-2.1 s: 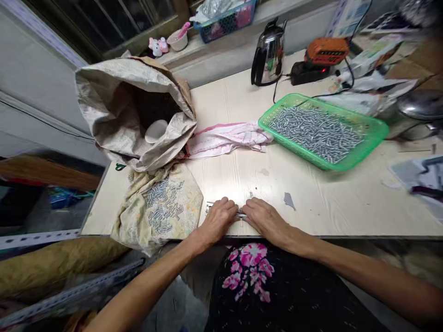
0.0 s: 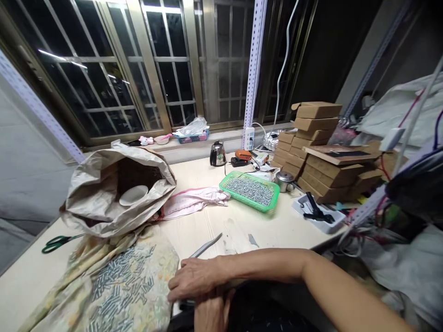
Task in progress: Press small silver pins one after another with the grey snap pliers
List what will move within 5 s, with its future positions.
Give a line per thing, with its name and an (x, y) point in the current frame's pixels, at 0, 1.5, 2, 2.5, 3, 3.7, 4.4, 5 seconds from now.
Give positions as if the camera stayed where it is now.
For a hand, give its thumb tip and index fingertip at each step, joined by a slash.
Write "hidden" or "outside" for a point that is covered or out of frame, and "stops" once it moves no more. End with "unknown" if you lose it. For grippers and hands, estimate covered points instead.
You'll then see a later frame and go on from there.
grey snap pliers: (197, 263) (201, 279) (201, 279) (201, 279) (199, 280) (200, 266) stops
green basket of silver pins: (250, 191) (255, 188) (261, 192) stops
left hand: (226, 292)/(224, 278) (231, 185)/(228, 188) (237, 187)/(236, 188) (156, 240)/(157, 244) (154, 246)/(156, 249) (193, 278)/(190, 288) (199, 281)/(193, 290) (200, 280)/(194, 292)
right hand: (180, 297)/(181, 300) (274, 192)/(274, 185) (281, 195)/(279, 191) (242, 228)/(233, 222) (217, 294)/(207, 267) (218, 255)/(220, 265) (217, 256)/(218, 265) (216, 266)/(204, 240)

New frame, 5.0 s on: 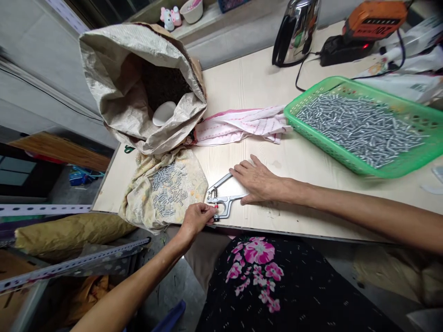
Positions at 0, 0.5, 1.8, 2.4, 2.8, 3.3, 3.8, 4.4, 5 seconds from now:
left hand: (222, 209)/(217, 213) (222, 205)/(218, 201) (260, 220)/(255, 201) (186, 205)/(187, 203) (184, 195)/(185, 197) (186, 195)/(189, 198) (191, 193)/(194, 194) (212, 208)/(212, 211) (218, 213)/(214, 218)
right hand: (241, 202)/(232, 176) (241, 199)/(241, 185) (246, 174)/(248, 175) (210, 212)/(214, 211) (277, 136)/(277, 135) (236, 206)/(237, 206) (234, 204)/(238, 207) (237, 199)/(240, 207) (235, 207)/(237, 204)

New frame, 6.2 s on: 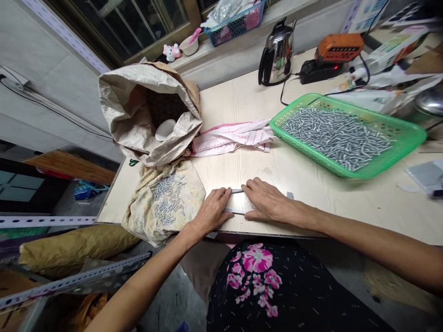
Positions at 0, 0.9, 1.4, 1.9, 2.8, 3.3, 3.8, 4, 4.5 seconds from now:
grey snap pliers: (232, 202) (221, 207) (219, 210) (215, 215) (217, 214) (217, 214) (219, 209) stops
left hand: (234, 213)/(236, 191) (254, 230)/(253, 212) (256, 250)/(256, 234) (182, 218)/(186, 217) (196, 199)/(196, 198) (181, 202)/(181, 202) (207, 216)/(205, 218) (210, 217)/(209, 221) (215, 221)/(210, 225)
right hand: (246, 214)/(244, 196) (247, 192)/(249, 190) (210, 217)/(214, 216) (208, 198)/(209, 198) (187, 194)/(192, 195) (177, 190)/(176, 188) (232, 215)/(235, 217) (232, 211)/(234, 216) (233, 211)/(234, 215)

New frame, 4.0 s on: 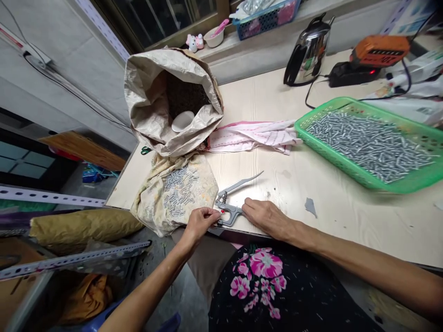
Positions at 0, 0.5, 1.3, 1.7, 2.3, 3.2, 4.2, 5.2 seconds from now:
grey snap pliers: (230, 204) (231, 204) (230, 205) (240, 202) (244, 201) (231, 207) (232, 205) (236, 202)
left hand: (223, 214)/(220, 217) (226, 218)/(220, 221) (228, 220)/(221, 221) (244, 215)/(243, 195) (248, 207)/(244, 204) (278, 239)/(270, 213) (192, 193)/(190, 197) (230, 210)/(227, 212)
right hand: (246, 210)/(246, 215) (246, 210)/(247, 214) (248, 213)/(245, 192) (250, 214)/(246, 196) (254, 204)/(256, 205) (231, 201)/(232, 200) (257, 205)/(258, 203) (256, 207)/(254, 214)

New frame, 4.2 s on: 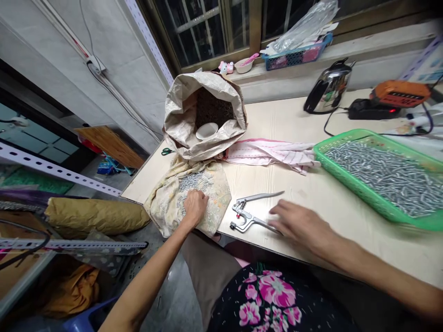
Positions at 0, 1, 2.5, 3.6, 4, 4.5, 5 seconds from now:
left hand: (206, 196)/(204, 200) (244, 218)/(239, 221) (250, 221)/(247, 209) (274, 233)/(277, 218) (290, 253)/(285, 228) (248, 250)/(253, 246) (211, 186)/(209, 189)
right hand: (274, 216)/(275, 215) (271, 219)/(267, 226) (270, 223)/(269, 208) (276, 214)/(275, 208) (264, 195)/(263, 194) (236, 212)/(236, 214) (340, 187)/(332, 176)

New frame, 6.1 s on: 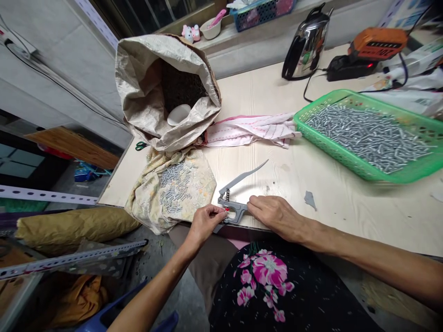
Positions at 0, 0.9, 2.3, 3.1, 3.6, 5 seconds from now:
grey snap pliers: (235, 202) (235, 199) (234, 199) (248, 199) (240, 199) (234, 205)
left hand: (228, 213)/(226, 215) (230, 213)/(226, 216) (232, 212)/(225, 219) (255, 204)/(251, 200) (255, 214)/(256, 197) (186, 179)/(186, 182)
right hand: (256, 208)/(255, 217) (256, 204)/(255, 210) (253, 207)/(251, 187) (258, 203)/(262, 201) (262, 201)/(262, 192) (302, 152)/(298, 144)

